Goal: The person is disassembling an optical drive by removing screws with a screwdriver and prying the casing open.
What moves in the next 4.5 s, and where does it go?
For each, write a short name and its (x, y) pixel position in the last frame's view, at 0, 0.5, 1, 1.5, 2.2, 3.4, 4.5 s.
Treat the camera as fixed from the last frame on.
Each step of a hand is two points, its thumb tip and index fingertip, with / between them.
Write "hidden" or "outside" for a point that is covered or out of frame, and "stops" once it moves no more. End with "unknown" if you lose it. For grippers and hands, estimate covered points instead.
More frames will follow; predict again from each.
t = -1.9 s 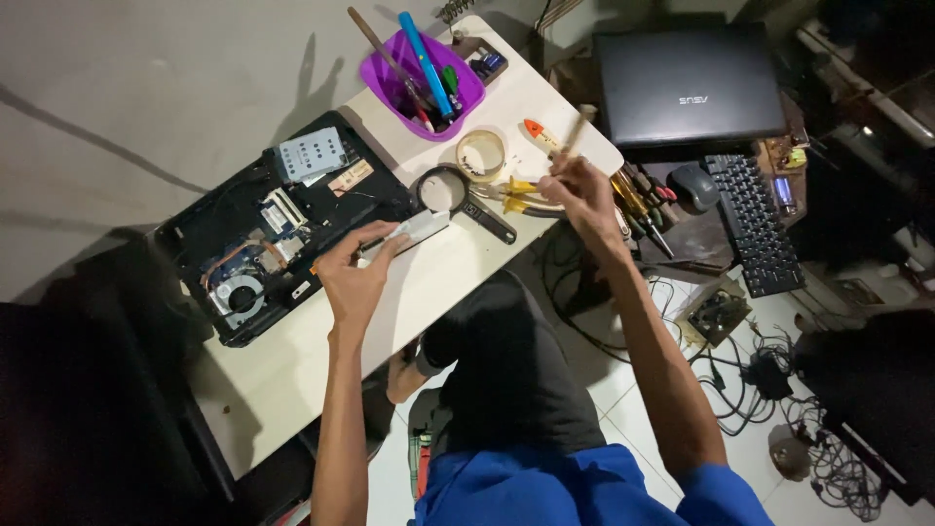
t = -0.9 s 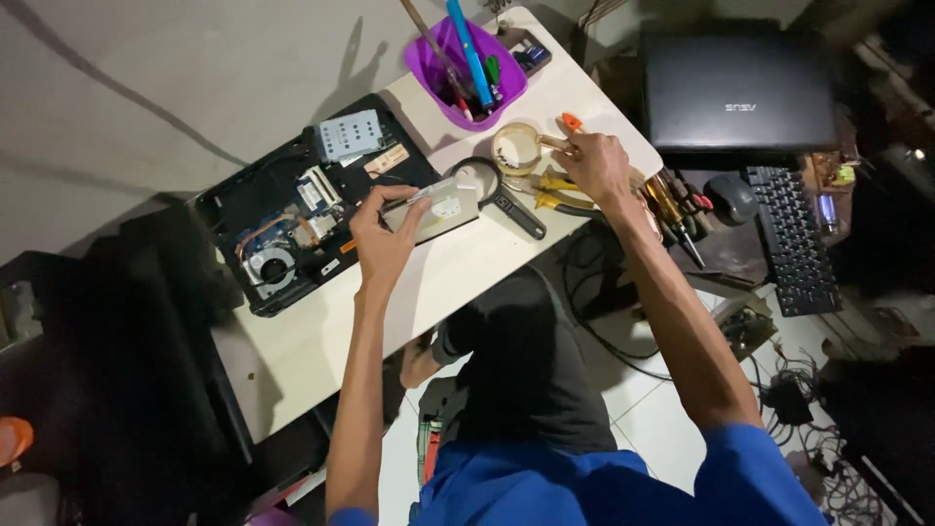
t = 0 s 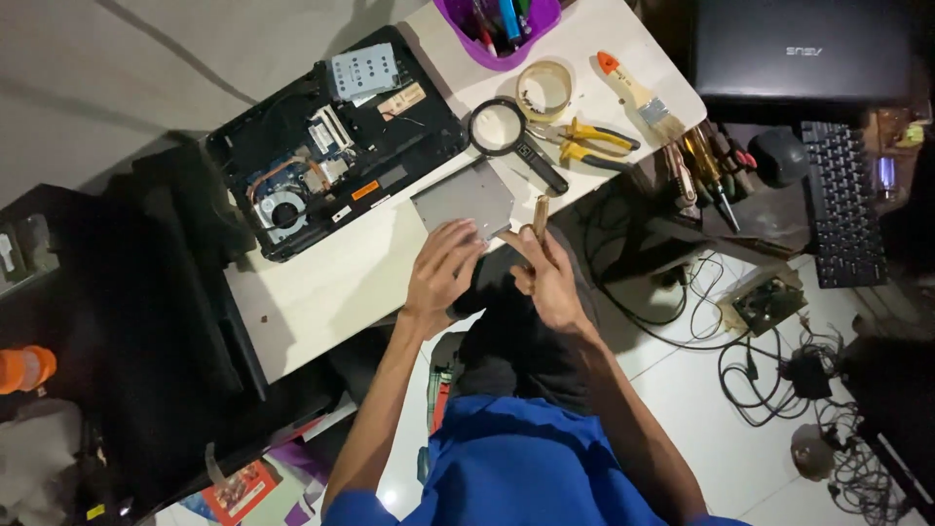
small screwdriver with amber and orange handle: (539, 224) (535, 233) (538, 245) (548, 246) (474, 187) (505, 152) (502, 205)
left hand: (486, 242)/(483, 237) (493, 249)/(490, 241) (494, 242)/(489, 236) (469, 234)/(470, 232) (450, 208)/(459, 201) (440, 202)/(441, 204) (434, 193)/(438, 190)
right hand: (530, 231)/(524, 245) (524, 244)/(512, 234) (526, 249)/(511, 236) (538, 252)/(533, 259) (459, 199)/(467, 209) (489, 155)/(462, 175) (483, 201)/(482, 196)

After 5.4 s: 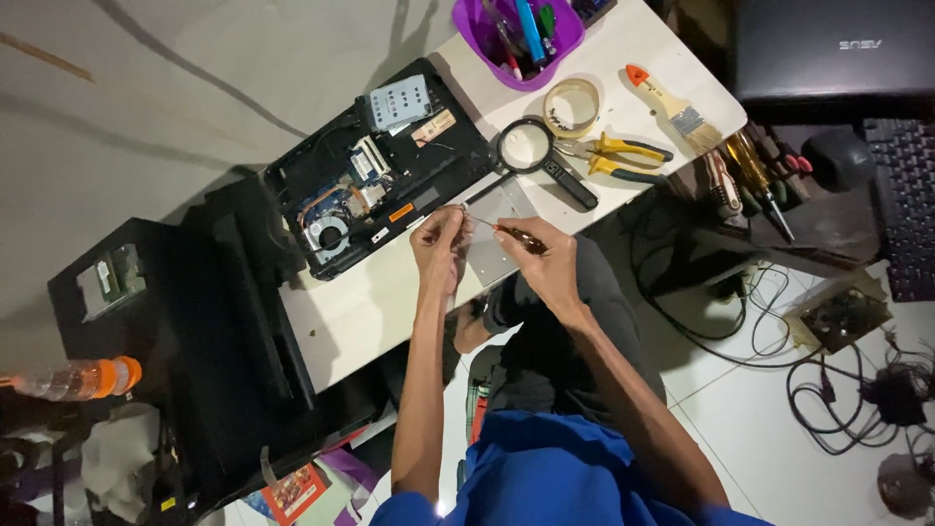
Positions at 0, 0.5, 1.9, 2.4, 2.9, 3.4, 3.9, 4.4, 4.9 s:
silver laptop optical drive: (495, 226) (495, 226) (495, 226) (495, 226) (491, 230) (492, 229) (463, 222) (440, 224) (438, 227)
small screwdriver with amber and orange handle: (516, 235) (517, 237) (534, 222) (532, 223) (551, 218) (552, 212) (524, 196) (501, 199) (493, 212)
left hand: (462, 212)/(461, 211) (472, 217)/(472, 213) (492, 232)/(492, 221) (498, 231)/(492, 214) (497, 275)/(496, 243) (501, 269)/(499, 244) (477, 235)/(467, 221) (472, 230)/(463, 216) (471, 228)/(461, 215)
right hand: (500, 237)/(503, 221) (507, 240)/(503, 231) (517, 228)/(526, 240) (514, 232)/(525, 238) (530, 221)/(535, 222) (538, 217)/(537, 210) (516, 201)/(515, 188) (495, 202)/(492, 196) (483, 217)/(484, 212)

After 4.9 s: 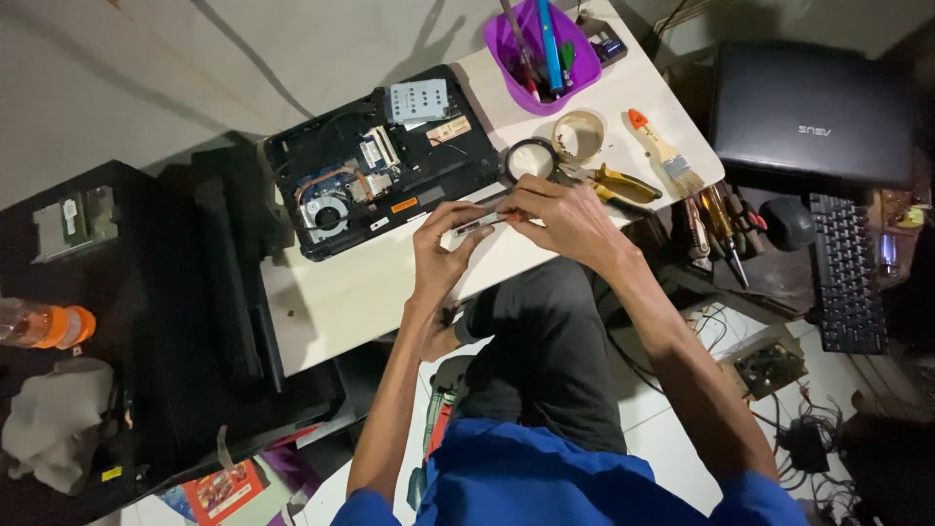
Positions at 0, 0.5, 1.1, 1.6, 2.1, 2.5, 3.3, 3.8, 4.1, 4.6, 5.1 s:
silver laptop optical drive: (484, 215) (483, 216) (484, 215) (484, 216) (484, 216) (486, 214) (492, 217) stops
small screwdriver with amber and orange handle: (519, 215) (518, 214) (520, 213) (519, 218) (519, 219) (524, 215) (538, 224) (541, 223) (548, 227) (555, 231) (575, 244)
left hand: (491, 228)/(485, 213) (493, 224)/(489, 210) (496, 224)/(493, 213) (492, 225)/(490, 213) (493, 225)/(490, 212) (494, 225)/(491, 215) (499, 237)/(497, 226) (499, 236)/(498, 224) (504, 243)/(503, 234) stops
right hand: (508, 218)/(509, 213) (505, 218)/(500, 211) (504, 214)/(501, 210) (504, 214)/(502, 213) (507, 220)/(501, 213) (511, 219)/(507, 208) (514, 234)/(518, 218) (513, 231)/(522, 219) (517, 235)/(528, 219) (523, 240)/(534, 208) (545, 240)/(552, 214)

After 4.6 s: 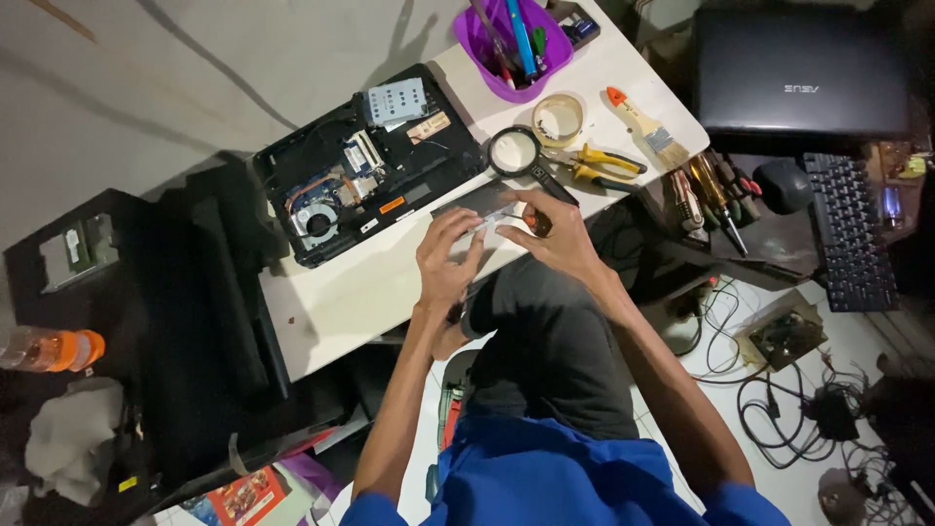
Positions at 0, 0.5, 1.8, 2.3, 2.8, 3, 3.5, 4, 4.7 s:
silver laptop optical drive: (479, 209) (475, 209) (457, 212) (461, 215) (467, 212) (464, 213) (465, 213) (462, 213) (454, 214)
small screwdriver with amber and orange handle: (530, 218) (552, 229) (510, 258) (507, 255) (519, 255) (524, 258) (525, 250) (525, 246) (503, 231)
left hand: (481, 228)/(480, 217) (478, 232)/(475, 223) (478, 238)/(474, 229) (480, 242)/(476, 232) (481, 240)/(473, 228) (478, 241)/(468, 230) (478, 240)/(467, 229) (469, 236)/(458, 226) (470, 238)/(459, 226)
right hand: (500, 229)/(508, 197) (522, 228)/(526, 202) (487, 240)/(485, 238) (489, 234)/(482, 238) (499, 241)/(495, 232) (504, 226)/(507, 227) (509, 223)/(509, 218) (507, 226)/(492, 224) (474, 231)/(494, 248)

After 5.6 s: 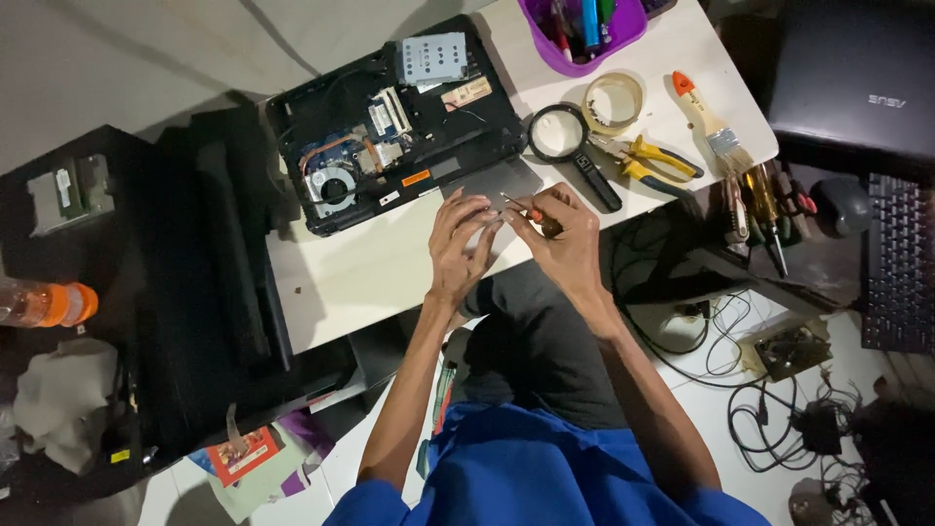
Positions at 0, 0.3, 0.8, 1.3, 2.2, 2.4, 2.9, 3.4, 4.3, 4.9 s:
small screwdriver with amber and orange handle: (536, 216) (538, 226) (549, 226) (551, 219) (551, 219) (551, 218) (561, 233) (563, 219) (549, 216) (549, 214)
right hand: (503, 213)/(523, 226) (511, 217)/(517, 217) (514, 218)/(521, 207) (510, 222)/(528, 206) (512, 219)/(527, 196) (513, 221)/(526, 195) (531, 235)/(544, 208) (534, 219)/(547, 192) (518, 219)/(533, 193) (515, 218)/(534, 194)

